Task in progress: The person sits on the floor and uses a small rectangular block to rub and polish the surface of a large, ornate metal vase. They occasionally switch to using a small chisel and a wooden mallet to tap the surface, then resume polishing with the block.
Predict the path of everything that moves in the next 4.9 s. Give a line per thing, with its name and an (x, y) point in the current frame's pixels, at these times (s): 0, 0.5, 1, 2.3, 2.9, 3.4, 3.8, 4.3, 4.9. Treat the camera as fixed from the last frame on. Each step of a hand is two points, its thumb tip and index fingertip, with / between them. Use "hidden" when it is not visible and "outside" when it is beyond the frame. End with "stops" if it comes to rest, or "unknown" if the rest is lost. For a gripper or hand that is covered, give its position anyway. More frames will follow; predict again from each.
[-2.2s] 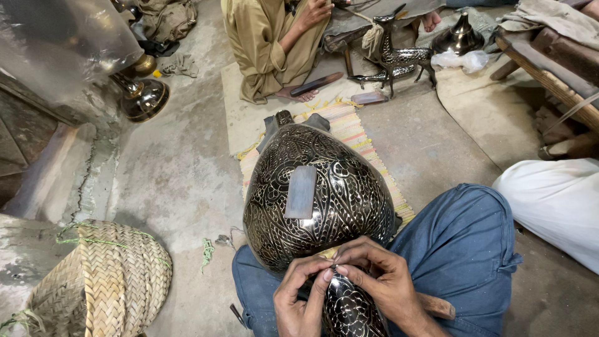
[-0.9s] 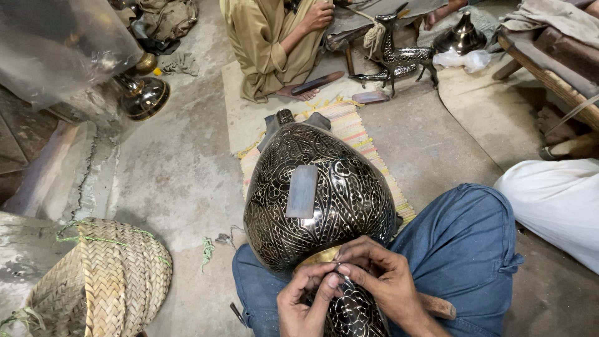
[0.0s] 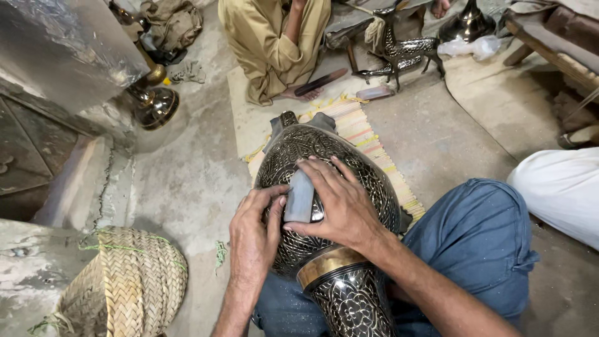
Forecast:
left hand: (282, 200)/(283, 188) (282, 204)/(286, 186) (278, 221)/(284, 195) (284, 217)/(289, 198) (284, 206)/(286, 188) (293, 206)/(293, 188) (291, 205)/(291, 187) (287, 217)/(290, 195) (291, 208)/(291, 187)
right hand: (287, 231)/(302, 160) (291, 226)/(299, 163) (292, 226)/(297, 162) (296, 225)/(299, 164) (298, 232)/(296, 162) (296, 229)/(301, 153) (292, 230)/(300, 156) (295, 226)/(301, 157) (298, 225)/(299, 156)

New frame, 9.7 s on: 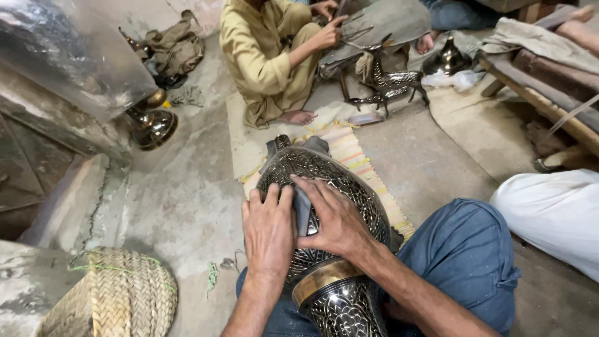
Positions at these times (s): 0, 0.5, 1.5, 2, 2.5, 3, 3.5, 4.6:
left hand: (281, 218)/(282, 197) (283, 217)/(282, 197) (283, 237)/(284, 214) (282, 225)/(285, 202) (284, 220)/(286, 195) (283, 226)/(285, 202) (279, 231)/(282, 212) (283, 216)/(287, 191)

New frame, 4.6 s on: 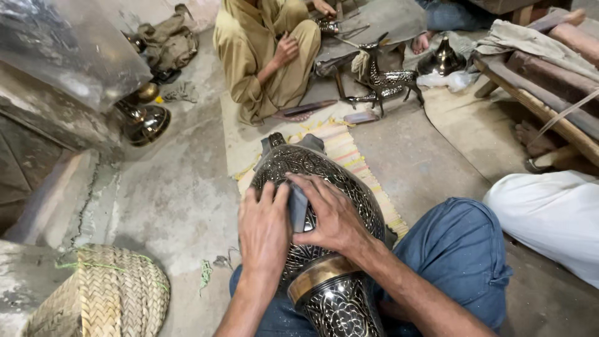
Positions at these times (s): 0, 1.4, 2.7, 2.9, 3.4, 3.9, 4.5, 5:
left hand: (279, 213)/(282, 188) (281, 231)/(283, 206) (278, 231)/(280, 208) (280, 216)/(283, 194) (278, 218)/(279, 197) (278, 226)/(280, 206) (281, 214)/(285, 194) (280, 216)/(283, 195)

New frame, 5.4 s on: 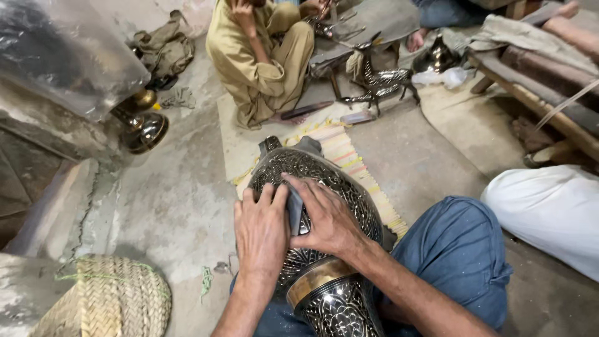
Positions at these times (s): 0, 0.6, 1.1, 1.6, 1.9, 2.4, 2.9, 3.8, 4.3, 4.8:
small gray rectangular block: (294, 211) (288, 207) (287, 208) (289, 203) (284, 203) (287, 204) (290, 207) (293, 206) (289, 207) (288, 207)
left hand: (277, 217)/(278, 197) (273, 237)/(275, 213) (274, 238)/(277, 209) (273, 223)/(277, 199) (271, 236)/(277, 211) (274, 226)/(277, 202) (274, 211)/(276, 190) (278, 211)/(281, 186) (272, 233)/(276, 206) (276, 234)/(279, 210)

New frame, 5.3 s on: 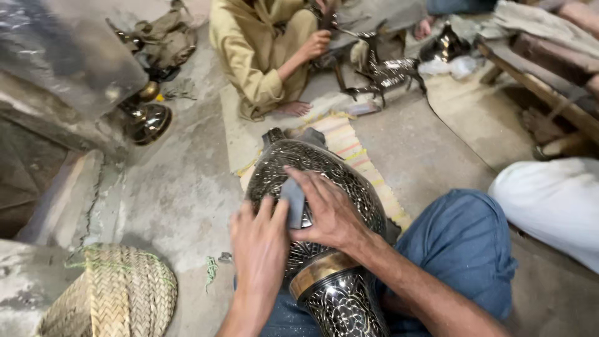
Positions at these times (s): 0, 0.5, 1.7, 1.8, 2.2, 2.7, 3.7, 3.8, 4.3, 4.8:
small thin metal chisel: hidden hidden hidden hidden (331, 270) (331, 268) (329, 268) (329, 268) (329, 267) (266, 259)
left hand: (279, 225)/(282, 199) (281, 209)/(285, 185) (278, 260)/(275, 242) (290, 266)/(290, 252) (326, 276)/(330, 270) (325, 273)/(332, 268) (327, 274)/(331, 267) (327, 275)/(331, 267) (327, 275)/(330, 267) (279, 246)/(285, 235)
right hand: (289, 233)/(290, 165) (290, 232)/(292, 161) (306, 236)/(316, 166) (321, 242)/(324, 194) (341, 275)/(333, 266) (341, 269)/(334, 261) (339, 266)/(331, 260) (339, 266)/(331, 260) (338, 265)/(330, 261) (315, 233)/(281, 177)

